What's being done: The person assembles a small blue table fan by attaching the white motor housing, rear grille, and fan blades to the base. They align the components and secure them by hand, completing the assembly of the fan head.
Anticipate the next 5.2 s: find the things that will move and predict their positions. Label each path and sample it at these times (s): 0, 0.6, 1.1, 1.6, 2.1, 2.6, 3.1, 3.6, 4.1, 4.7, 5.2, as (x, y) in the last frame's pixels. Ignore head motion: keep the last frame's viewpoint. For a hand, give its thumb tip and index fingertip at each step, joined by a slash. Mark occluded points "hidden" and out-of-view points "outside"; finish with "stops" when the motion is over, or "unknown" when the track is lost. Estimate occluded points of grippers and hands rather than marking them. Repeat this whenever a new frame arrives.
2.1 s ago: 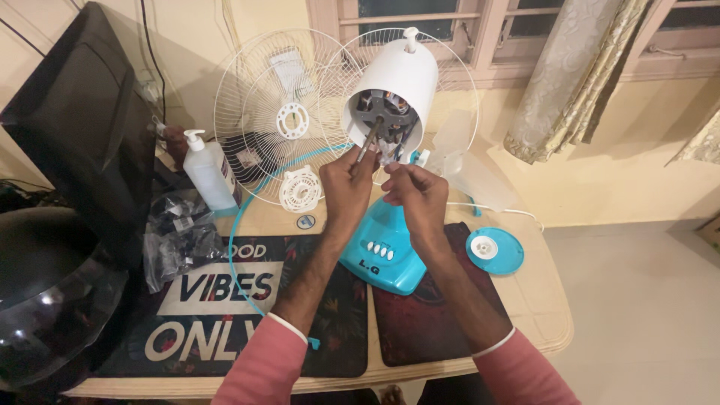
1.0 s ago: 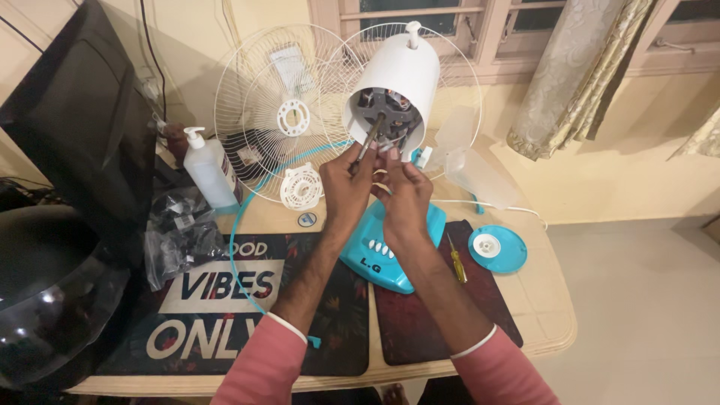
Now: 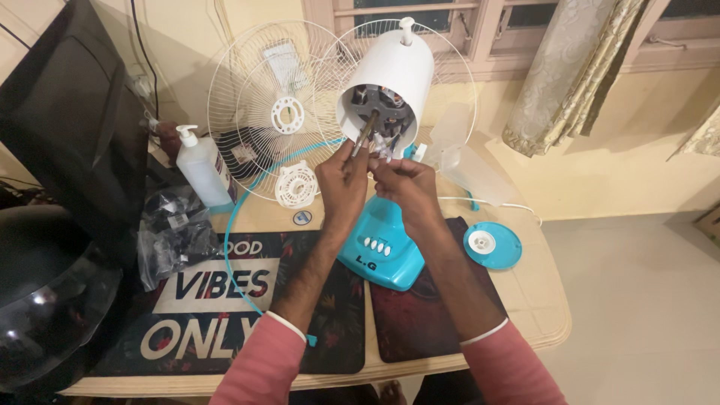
white slotted round motor cover: (296, 186) (296, 186) (296, 186) (296, 186) (298, 178) (292, 168) (285, 132) (276, 122) (310, 148) (332, 146) (342, 147)
left hand: (365, 147)/(370, 146) (362, 147)/(369, 144) (360, 150)/(365, 142) (331, 186)/(332, 184) (314, 201)/(308, 198) (296, 184)/(288, 180) (285, 155)/(275, 156) (259, 151)/(258, 138) (304, 167)/(304, 155) (321, 164)/(323, 152) (325, 166)/(331, 156)
right hand: (374, 164)/(373, 167) (402, 168)/(403, 174) (411, 171)/(411, 176) (404, 182)/(405, 189) (408, 191)/(407, 196) (411, 199)/(413, 206) (408, 205)/(409, 213) (407, 206)/(407, 212) (407, 193)/(407, 198) (397, 199)/(397, 203) (381, 198)/(382, 202)

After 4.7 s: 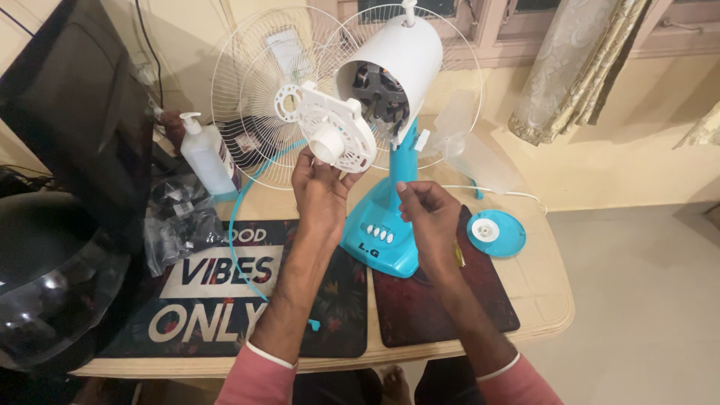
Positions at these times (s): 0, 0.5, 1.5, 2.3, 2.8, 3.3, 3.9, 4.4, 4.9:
white slotted round motor cover: (335, 130) (346, 132) (365, 118) (364, 118) (368, 115) (373, 114) stops
blue table fan body with white motor housing: (404, 168) (404, 168) (404, 168) (404, 168) (404, 168) (404, 168) (404, 168) (389, 166) (384, 166)
left hand: (325, 151)/(328, 140) (330, 153)/(336, 143) (348, 145)/(355, 133) (353, 147)/(345, 122) (336, 117)/(330, 92) (357, 107)/(341, 75) (358, 100)/(343, 64) (359, 103)/(341, 63) (369, 104)/(347, 69)
right hand: (401, 187)/(401, 191) (386, 186)/(387, 189) (392, 139)/(410, 120) (395, 138)/(408, 118) (399, 131)/(413, 112) (406, 130)/(428, 110) (428, 154)/(452, 128) (376, 167)/(391, 147) (368, 170)/(375, 139)

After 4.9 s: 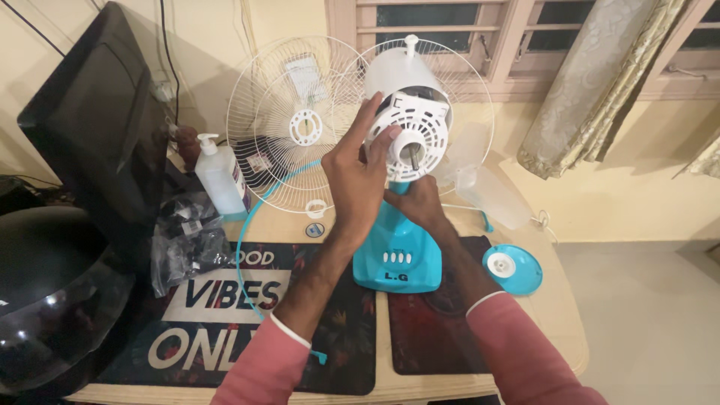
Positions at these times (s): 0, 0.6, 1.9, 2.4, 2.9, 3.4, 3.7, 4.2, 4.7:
white slotted round motor cover: (408, 139) (413, 134) (416, 135) (414, 131) (414, 129) (416, 151) (416, 175) (413, 232) (420, 172)
left hand: (396, 130)/(377, 95) (393, 133)/(372, 125) (400, 131)/(380, 97) (393, 130)/(378, 98) (374, 126)/(370, 102) (351, 152)/(347, 126) (396, 207)/(387, 188) (396, 228)/(407, 203) (386, 178)/(372, 140)
right hand: (382, 191)/(390, 161) (453, 140)/(456, 131) (444, 124)/(454, 105) (442, 120)/(454, 101) (441, 121)/(453, 101) (452, 146)/(463, 130) (456, 176)/(461, 156) (422, 248)/(449, 180) (446, 182)/(454, 163)

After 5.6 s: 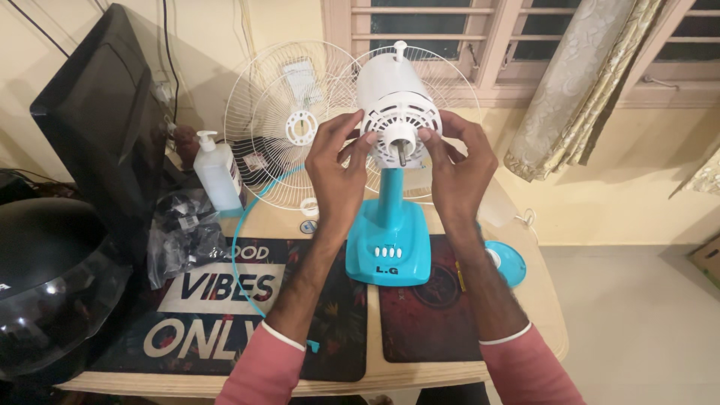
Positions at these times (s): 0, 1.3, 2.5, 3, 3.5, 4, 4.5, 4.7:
left hand: (374, 138)/(362, 111) (362, 123)/(354, 111) (373, 120)/(360, 104) (369, 126)/(357, 71) (369, 132)/(371, 67) stops
right hand: (422, 131)/(439, 114) (422, 122)/(428, 105) (424, 118)/(430, 95) (431, 122)/(433, 97) (425, 130)/(439, 86) (424, 131)/(417, 54) (423, 130)/(410, 61) (424, 130)/(410, 63)

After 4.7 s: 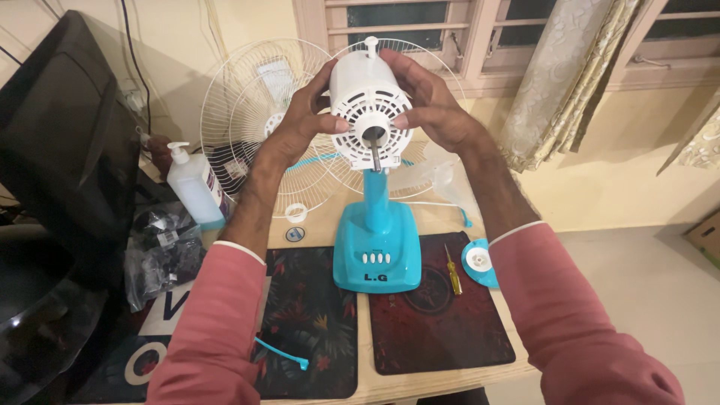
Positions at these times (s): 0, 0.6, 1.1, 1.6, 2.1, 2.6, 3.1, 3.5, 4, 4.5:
left hand: (341, 130)/(339, 63) (341, 129)/(341, 62) (342, 123)/(335, 64) (340, 115)/(345, 56) (340, 160)/(329, 82) (357, 180)/(354, 118) (353, 170)/(345, 160) (355, 175)/(349, 168) (360, 175)/(355, 132) (349, 176)/(346, 87)
right hand: (400, 128)/(381, 57) (393, 116)/(379, 55) (396, 116)/(378, 54) (395, 117)/(379, 55) (404, 140)/(393, 72) (399, 175)/(385, 111) (394, 171)/(395, 123) (395, 171)/(398, 146) (397, 167)/(399, 155) (398, 174)/(400, 157)

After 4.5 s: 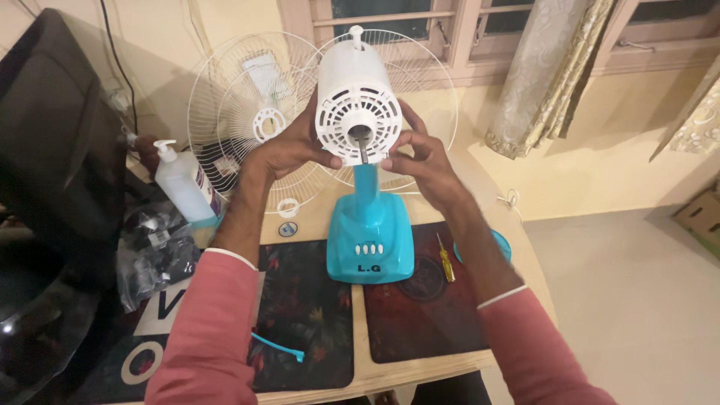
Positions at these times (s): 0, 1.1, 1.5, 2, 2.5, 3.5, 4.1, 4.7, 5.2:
white slotted round motor cover: (359, 125) (355, 121) (355, 119) (356, 115) (358, 113) (362, 114) (357, 113) (353, 108) (358, 112)
left hand: (338, 170)/(333, 80) (342, 152)/(304, 67) (344, 154)/(324, 72) (344, 150)/(321, 67) (347, 148)/(318, 65) (348, 150)/(324, 65) (346, 150)/(326, 70) (344, 143)/(329, 69) (346, 147)/(332, 72)
right hand: (387, 166)/(389, 150) (375, 170)/(376, 98) (363, 165)/(384, 85) (365, 161)/(367, 119) (363, 158)/(366, 120) (353, 156)/(366, 115) (378, 152)/(379, 133) (375, 147)/(383, 131) (378, 148)/(388, 139)

